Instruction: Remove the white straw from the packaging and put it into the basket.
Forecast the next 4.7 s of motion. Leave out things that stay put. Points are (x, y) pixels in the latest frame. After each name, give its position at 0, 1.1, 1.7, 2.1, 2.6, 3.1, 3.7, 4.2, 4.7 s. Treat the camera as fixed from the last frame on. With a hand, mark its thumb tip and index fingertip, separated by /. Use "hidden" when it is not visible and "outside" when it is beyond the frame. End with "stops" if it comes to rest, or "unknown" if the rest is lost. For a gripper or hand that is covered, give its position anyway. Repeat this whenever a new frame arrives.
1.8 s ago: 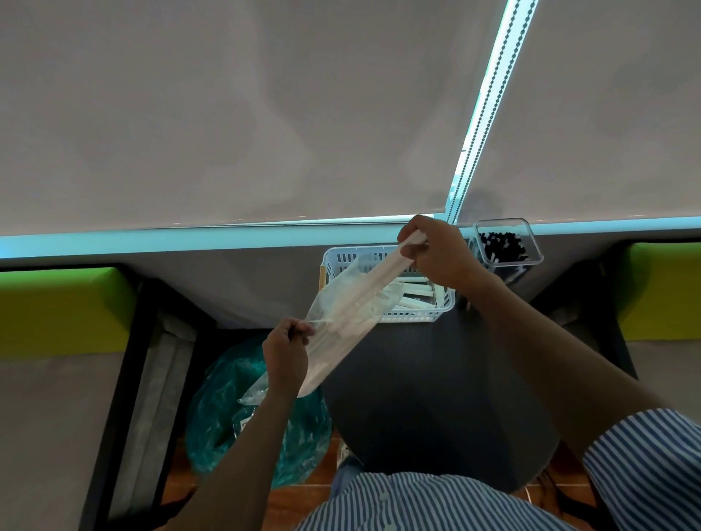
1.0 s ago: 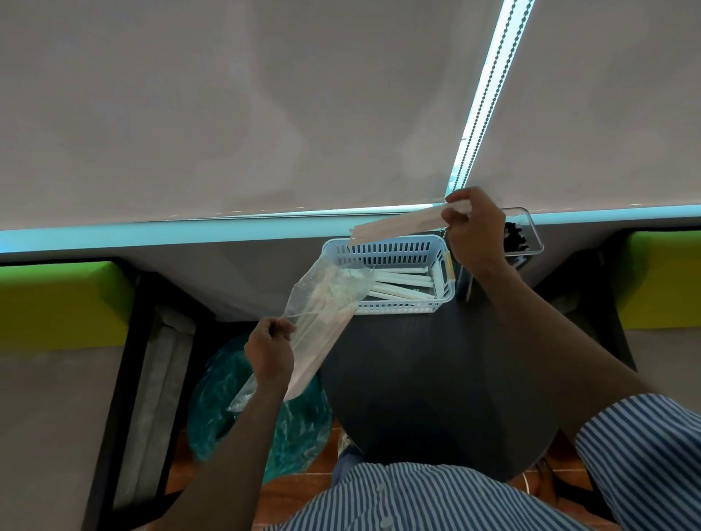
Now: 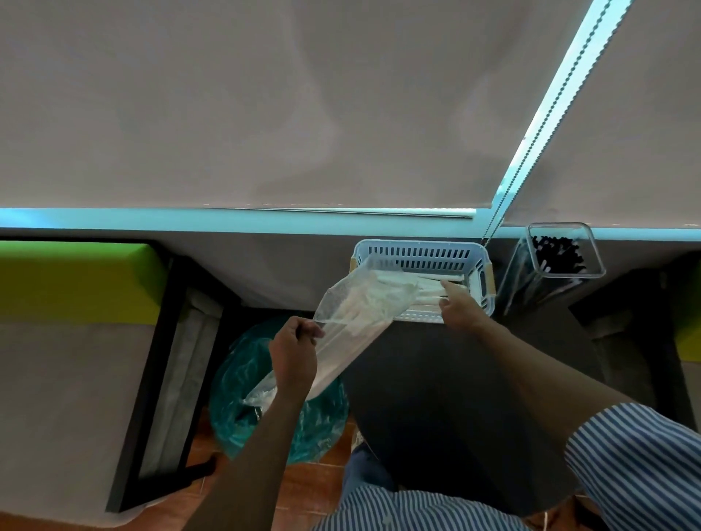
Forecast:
clear plastic bag of straws: (341, 331) (422, 301) (409, 302) (419, 317) (418, 312) (415, 312) (420, 314) (425, 313) (417, 305)
bunch of white wrapped straws: hidden hidden hidden hidden hidden hidden (408, 273) (414, 272) (411, 258)
left hand: (302, 336)/(317, 334) (428, 306)/(395, 279) (421, 326)/(394, 299) (428, 331)/(402, 304) (429, 327)/(406, 300) (426, 326)/(406, 298) (427, 332)/(407, 297) (436, 327)/(414, 294) (432, 323)/(406, 289)
right hand: (442, 301)/(443, 282) (445, 281)/(428, 273) (487, 248)/(495, 217) (469, 214)/(447, 227) (416, 283)/(418, 244) (420, 256)/(414, 233) (415, 259)/(415, 238) (403, 256)/(407, 240) (413, 221)/(420, 221)

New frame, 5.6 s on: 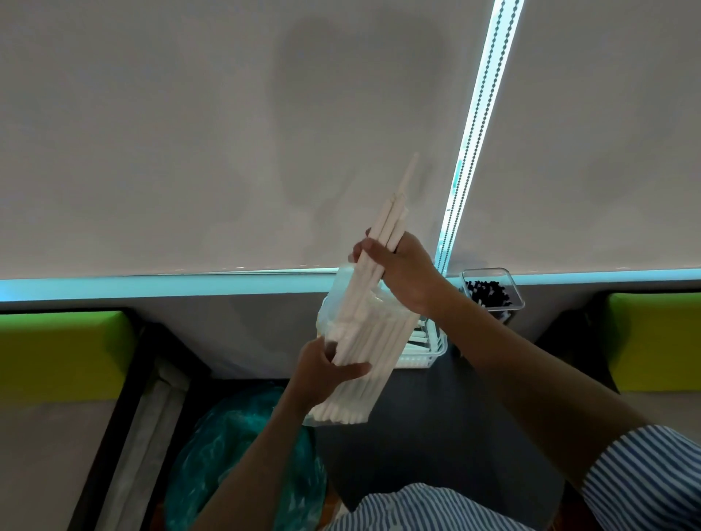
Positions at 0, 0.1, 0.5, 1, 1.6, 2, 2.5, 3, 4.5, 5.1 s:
clear plastic bag of straws: (361, 353) (356, 355) (320, 355) (304, 341) (282, 332) (278, 330) (279, 334) (296, 338) (366, 349) (367, 349)
bunch of white wrapped straws: (370, 268) (372, 254) (419, 187) (398, 282) (369, 334) (394, 318) (384, 335) hidden hidden hidden
left hand: (371, 363)/(351, 348) (362, 366)/(346, 352) (329, 368)/(317, 355) (312, 351)/(298, 345) (292, 348)/(278, 338) (287, 349)/(275, 339) (288, 355)/(276, 342) (302, 356)/(289, 346) (365, 346)/(358, 340) (365, 350)/(357, 339)
right hand: (366, 244)/(361, 247) (369, 228)/(369, 225) (409, 168)/(409, 166) (382, 279)/(389, 272) (368, 339)/(366, 337) (381, 325)/(375, 328) (369, 338)/(364, 342) (359, 288)/(352, 284) (346, 304)/(338, 288) (367, 270)/(361, 263)

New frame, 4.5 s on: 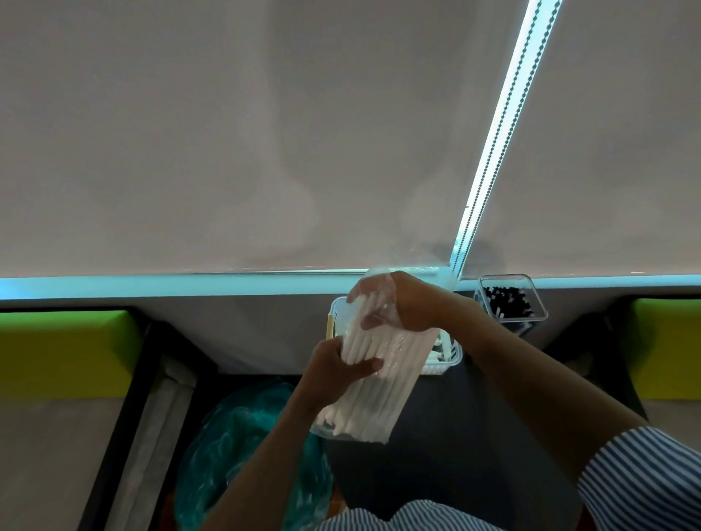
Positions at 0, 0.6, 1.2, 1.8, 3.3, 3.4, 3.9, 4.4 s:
clear plastic bag of straws: (380, 365) (380, 363) (380, 363) (378, 358) (357, 363) (348, 360) (304, 348) (289, 349)
bunch of white wrapped straws: hidden (365, 326) (364, 322) (364, 309) (436, 214) (437, 219) (396, 310) (381, 350)
left hand: (379, 361)/(370, 353) (378, 365)/(370, 352) (381, 365)/(370, 355) (376, 362)/(366, 346) (339, 352)/(336, 374) (332, 351)/(328, 375) (287, 340)/(290, 352) (269, 351)/(273, 362)
right hand: (359, 317)/(350, 299) (382, 281)/(375, 273) (356, 289)/(365, 294) (361, 269)/(360, 273) (438, 174)/(438, 178) (430, 183)/(437, 181) (374, 307)/(380, 302) (370, 350)/(368, 349)

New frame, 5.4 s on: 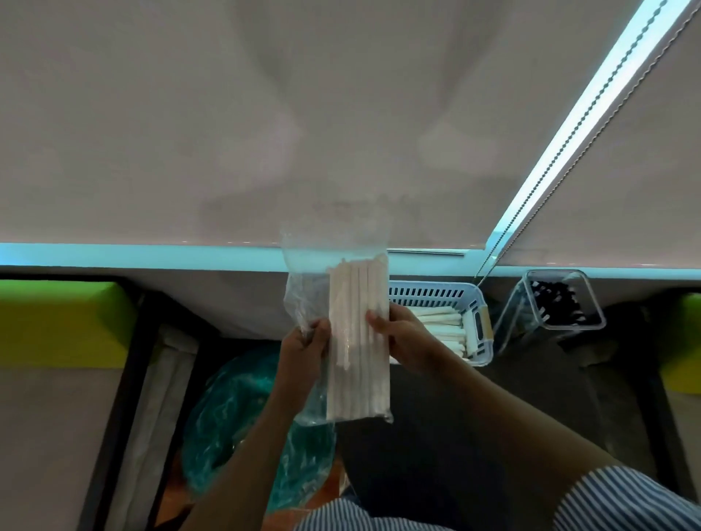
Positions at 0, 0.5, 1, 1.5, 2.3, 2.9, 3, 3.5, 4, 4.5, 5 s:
clear plastic bag of straws: (350, 326) (370, 333) (383, 342) (397, 357) (400, 358) (397, 354) (394, 355) (397, 357) (388, 372) (352, 369) (312, 357)
bunch of white wrapped straws: hidden hidden hidden hidden (387, 340) (385, 328) (386, 327) (392, 310) (410, 268) (438, 194) (427, 259)
left hand: (328, 324)/(339, 328) (391, 365)/(372, 335) (399, 376)/(379, 349) (405, 377)/(386, 359) (409, 387)/(389, 350) (411, 378)/(390, 345) (409, 379)/(385, 344) (408, 375)/(390, 348) (400, 379)/(380, 355) (360, 387)/(344, 377) (325, 374)/(303, 377)
right hand: (365, 317)/(359, 311) (392, 328)/(394, 323) (440, 209)/(415, 201) (383, 335)/(366, 294) (411, 277)/(406, 289) (380, 279)/(385, 276) (372, 281)/(376, 283) (367, 282)/(375, 277) (413, 205)/(404, 218) (441, 131)/(441, 140) (401, 241)/(404, 232)

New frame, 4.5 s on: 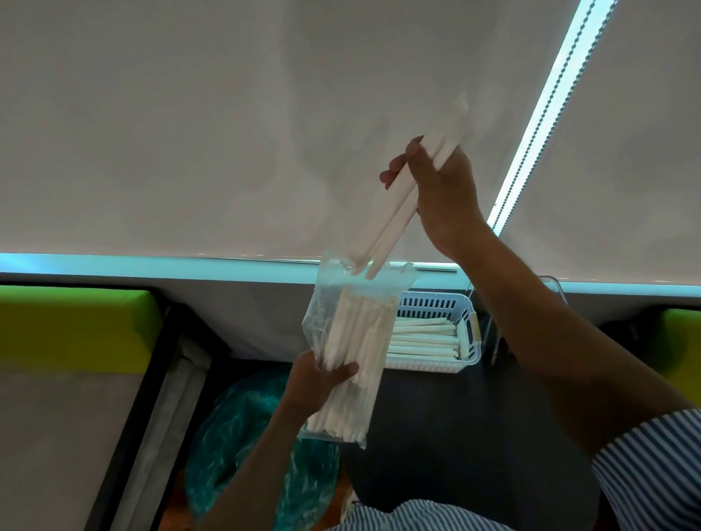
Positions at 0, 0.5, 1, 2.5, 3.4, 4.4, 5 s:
clear plastic bag of straws: (350, 353) (317, 345) (308, 335) (336, 332) (368, 318) (395, 332) (398, 328)
bunch of white wrapped straws: (409, 192) (412, 255) (393, 332) hidden hidden hidden hidden
left hand: (356, 367)/(343, 360) (327, 359)/(308, 364) (317, 351)/(298, 352) (341, 341)/(338, 339) (381, 344)/(361, 326) (405, 345)/(388, 323) (409, 337)/(394, 317)
right hand: (409, 149)/(408, 155) (390, 240)/(393, 234) (380, 340)/(381, 334) (366, 291)/(351, 307) (434, 221)/(419, 213) (392, 282)/(387, 274) (390, 267)/(389, 261)

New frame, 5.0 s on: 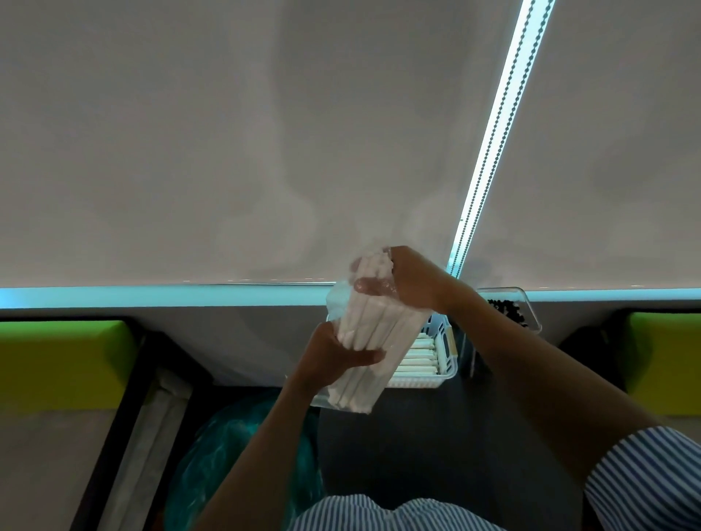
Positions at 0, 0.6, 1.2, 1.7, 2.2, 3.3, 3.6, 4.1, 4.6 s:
clear plastic bag of straws: (369, 345) (373, 345) (375, 349) (370, 346) (329, 359) (269, 358) (269, 368) (278, 376) (285, 373)
bunch of white wrapped straws: (364, 309) (367, 295) (373, 284) (379, 275) (401, 200) (364, 333) (373, 360) (369, 354) (374, 362)
left hand: (380, 354)/(366, 334) (385, 354)/(367, 330) (384, 355)/(369, 331) (386, 351)/(365, 331) (337, 372)/(326, 363) (282, 375)/(270, 371) (278, 385)/(268, 380) (288, 392)/(277, 392) (294, 392)/(287, 386)
right hand: (356, 286)/(356, 279) (373, 264)/(365, 261) (368, 242)/(358, 253) (374, 235)/(366, 252) (392, 167)/(401, 164) (359, 346)/(362, 341) (366, 369)/(368, 367) (365, 354)/(366, 355) (347, 320)/(344, 322)

